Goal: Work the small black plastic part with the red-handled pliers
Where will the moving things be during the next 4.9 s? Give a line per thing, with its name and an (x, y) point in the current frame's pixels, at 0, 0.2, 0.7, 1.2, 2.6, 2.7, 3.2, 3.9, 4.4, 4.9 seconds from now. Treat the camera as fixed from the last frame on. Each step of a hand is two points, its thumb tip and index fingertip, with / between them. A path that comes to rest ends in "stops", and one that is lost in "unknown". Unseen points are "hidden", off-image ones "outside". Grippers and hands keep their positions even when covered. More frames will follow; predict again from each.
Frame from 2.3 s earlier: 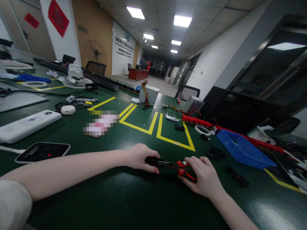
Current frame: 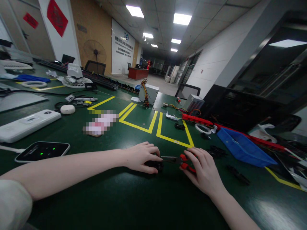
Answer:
red-handled pliers: (180, 161) (179, 162) (179, 160) (178, 160) (176, 164) (173, 165) stops
small black plastic part: (154, 165) (153, 164) (153, 160) (154, 158) (152, 157) (153, 157) (153, 157) stops
left hand: (156, 172)/(163, 162) (154, 169)/(165, 160) (154, 167)/(165, 153) (152, 164)/(166, 150) (158, 173)/(161, 149) (157, 174)/(160, 150) (158, 172)/(160, 151) (159, 174)/(158, 154) (158, 175)/(159, 151) (159, 176)/(159, 153)
right hand: (184, 164)/(184, 151) (183, 166)/(183, 153) (183, 163)/(182, 150) (182, 163)/(181, 152) (178, 170)/(178, 155) (176, 171)/(176, 157) (174, 171)/(174, 157) (175, 172)/(174, 159) (174, 173)/(174, 162) (178, 171)/(175, 161)

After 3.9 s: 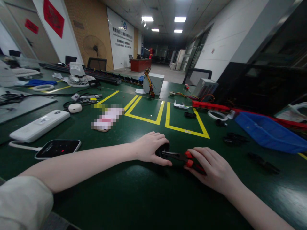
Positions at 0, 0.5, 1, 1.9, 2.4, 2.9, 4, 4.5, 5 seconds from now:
red-handled pliers: (185, 158) (185, 159) (186, 159) (185, 159) (185, 158) (187, 154) (193, 157) (191, 159) (189, 158)
left hand: (171, 166)/(169, 146) (171, 168)/(169, 142) (172, 168)/(170, 145) (170, 168)/(172, 141) (171, 169)/(173, 142) (172, 170)/(172, 147) (169, 172)/(175, 149) (164, 167)/(180, 148) (163, 165)/(180, 143)
right hand: (189, 164)/(187, 151) (188, 165)/(187, 153) (192, 163)/(188, 152) (193, 164)/(188, 153) (192, 164)/(188, 152) (195, 159)/(193, 148) (200, 162)/(192, 152) (187, 164)/(195, 154) (189, 157)/(194, 154)

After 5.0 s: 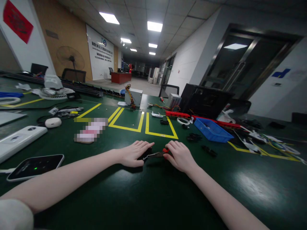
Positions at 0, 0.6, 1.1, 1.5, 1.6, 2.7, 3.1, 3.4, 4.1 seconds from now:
small black plastic part: (145, 155) (147, 156) (147, 158) (147, 161) (147, 161) (149, 163) (148, 162) (148, 159) (148, 159)
left hand: (144, 162)/(156, 143) (154, 167)/(154, 145) (155, 168)/(152, 154) (155, 172)/(146, 161) (155, 171)/(146, 162) (148, 165)/(149, 161) (148, 165)/(149, 161) (155, 167)/(149, 158) (155, 166)/(147, 159)
right hand: (163, 153)/(166, 150) (168, 150)/(167, 149) (168, 150)/(166, 151) (169, 150)/(165, 151) (169, 150)/(165, 151) (171, 152)/(166, 153) (169, 152)/(166, 154) (168, 152)/(168, 152) (165, 157)/(167, 154)

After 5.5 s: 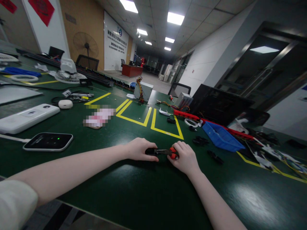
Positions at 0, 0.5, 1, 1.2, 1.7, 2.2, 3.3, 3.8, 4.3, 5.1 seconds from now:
left hand: (158, 161)/(156, 152) (158, 161)/(156, 153) (157, 161)/(154, 154) (158, 160)/(152, 154) (158, 160)/(160, 151) (157, 159)/(164, 148) (158, 156)/(164, 146) (158, 155)/(166, 144) (158, 158)/(157, 147) (158, 159)/(156, 150)
right hand: (170, 154)/(172, 152) (170, 155)/(172, 153) (170, 155)/(173, 153) (170, 155)/(173, 153) (172, 152)/(174, 148) (170, 154)/(175, 148) (169, 153)/(175, 149) (173, 149)/(175, 147) (176, 147)/(174, 148) (167, 154)/(173, 151)

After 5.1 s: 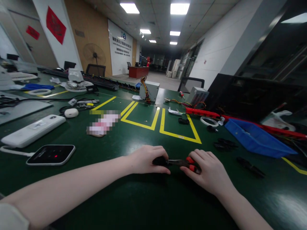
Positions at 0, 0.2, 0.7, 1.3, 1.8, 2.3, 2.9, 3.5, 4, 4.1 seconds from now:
left hand: (169, 174)/(166, 161) (169, 171)/(166, 160) (168, 169)/(166, 158) (167, 169)/(167, 159) (168, 171)/(167, 162) (169, 169)/(169, 160) (167, 169)/(167, 161) (168, 165)/(167, 159) stops

